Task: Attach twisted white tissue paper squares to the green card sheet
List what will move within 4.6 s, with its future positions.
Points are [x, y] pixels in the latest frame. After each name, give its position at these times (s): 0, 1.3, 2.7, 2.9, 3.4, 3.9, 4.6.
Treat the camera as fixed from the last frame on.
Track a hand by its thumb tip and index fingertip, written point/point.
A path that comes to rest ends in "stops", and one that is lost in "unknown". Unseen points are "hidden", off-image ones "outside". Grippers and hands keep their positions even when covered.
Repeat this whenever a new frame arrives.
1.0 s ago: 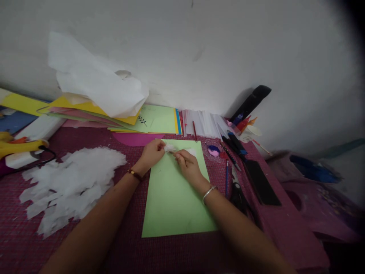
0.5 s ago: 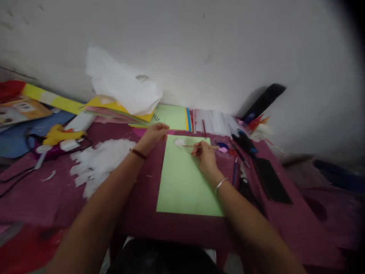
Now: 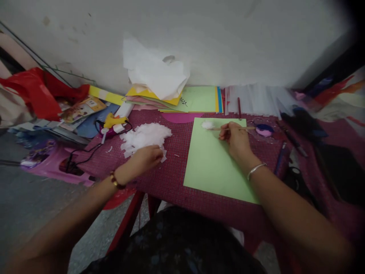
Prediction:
wooden pencil-like stick: [233, 129] [231, 126] [219, 132] [233, 128] [231, 129] [230, 129] [234, 126]
white tissue paper square: [163, 158] [203, 118] [204, 124] [206, 124] hidden hidden hidden
left hand: [161, 156]/[161, 160] [204, 121]/[198, 120] [200, 125]/[201, 124] [202, 124]/[202, 125] [170, 134]/[169, 136] [163, 156]/[162, 158] [204, 130]/[202, 132]
right hand: [229, 121]/[224, 128] [225, 120]/[221, 127] [215, 130]/[213, 136] [229, 122]/[224, 130] [228, 120]/[225, 128] [225, 122]/[222, 129] [233, 119]/[228, 126]

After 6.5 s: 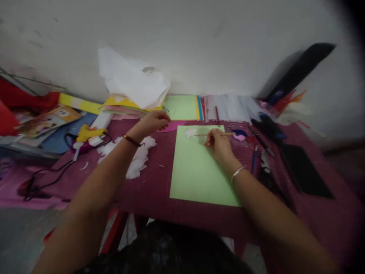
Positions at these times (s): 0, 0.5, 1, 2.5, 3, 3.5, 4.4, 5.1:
wooden pencil-like stick: [214, 135] [211, 138] [210, 138] [214, 136] [203, 140] [212, 136] stops
white tissue paper square: hidden hidden [131, 173] [190, 135] [189, 136] [187, 133] hidden hidden
white tissue paper square: hidden hidden hidden hidden hidden hidden [142, 169] [184, 142]
left hand: [166, 127]/[168, 127] [138, 171]/[135, 168] [132, 165]/[132, 167] [186, 138]/[186, 140] [186, 138]/[186, 138] [182, 133]/[183, 134] [138, 173]/[144, 170] [184, 141]/[179, 143]
right hand: [211, 129]/[210, 134] [204, 132]/[200, 137] [205, 132]/[201, 136] [209, 131]/[205, 136] [199, 137]/[196, 142] [208, 132]/[205, 137] [206, 130]/[204, 137] [204, 133]/[201, 139]

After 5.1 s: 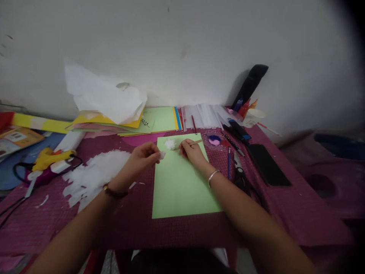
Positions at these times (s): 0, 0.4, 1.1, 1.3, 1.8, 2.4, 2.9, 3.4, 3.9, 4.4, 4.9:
wooden pencil-like stick: [189, 145] [186, 144] [185, 148] [183, 149] [184, 149] [192, 145] [192, 144] [187, 146] [189, 144] [192, 144] [193, 143]
white tissue paper square: [162, 155] [171, 145] [171, 147] [172, 146] [171, 145] hidden hidden hidden hidden hidden hidden
white tissue paper square: hidden hidden hidden hidden hidden [127, 190] [133, 184] [167, 143] [170, 145] [174, 146] [173, 145]
left hand: [161, 153]/[157, 156] [168, 149]/[167, 149] [167, 148]/[169, 149] [168, 148]/[169, 148] [168, 148]/[168, 148] [124, 164]/[125, 166] [131, 187]/[131, 191] [166, 145]/[164, 146] [168, 149]/[168, 149] [171, 149]/[171, 151] [171, 148]/[169, 151]

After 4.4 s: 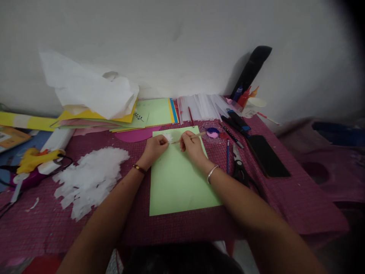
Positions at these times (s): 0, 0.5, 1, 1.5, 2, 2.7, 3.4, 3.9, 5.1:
wooden pencil-like stick: [188, 139] [190, 137] [184, 141] [181, 143] [185, 140] [188, 139] [187, 141] [184, 141] [187, 137]
white tissue paper square: hidden hidden hidden hidden hidden hidden [103, 190] hidden [167, 140]
left hand: [166, 144]/[167, 146] [167, 144]/[165, 146] [166, 144]/[165, 146] [162, 138]/[160, 141] [162, 141]/[161, 143] [99, 171]/[98, 175] [105, 186]/[105, 191] unknown
right hand: [183, 135]/[182, 141] [184, 132]/[182, 139] [179, 137]/[178, 144] [176, 140]/[176, 147] [179, 138]/[177, 143] [180, 135]/[180, 141] [179, 138]/[178, 143] [180, 136]/[177, 142] [181, 132]/[179, 138]

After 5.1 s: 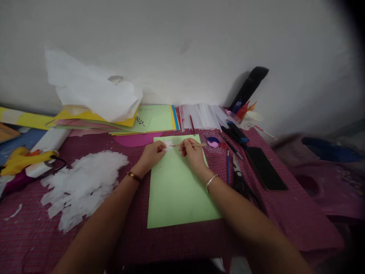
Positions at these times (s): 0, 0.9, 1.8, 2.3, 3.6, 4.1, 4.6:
wooden pencil-like stick: [189, 145] [181, 152] [184, 151] [184, 153] [187, 151] [183, 152] [176, 155]
left hand: [164, 151]/[166, 150] [159, 142]/[156, 143] [163, 147]/[162, 149] [163, 147]/[162, 149] [165, 151]/[164, 153] [165, 149]/[165, 153] [159, 145]/[158, 149]
right hand: [184, 140]/[181, 146] [175, 150]/[174, 156] [178, 146]/[176, 153] [178, 148]/[177, 156] [182, 144]/[180, 154] [178, 147]/[177, 155] [174, 154]/[174, 160]

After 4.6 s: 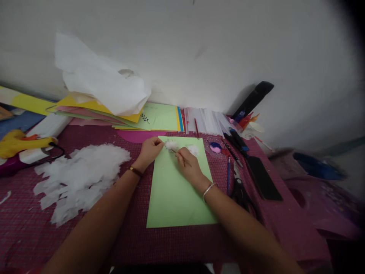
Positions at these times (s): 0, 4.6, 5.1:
left hand: [163, 144]/[162, 148] [166, 244]/[145, 251] [20, 190]/[28, 191]

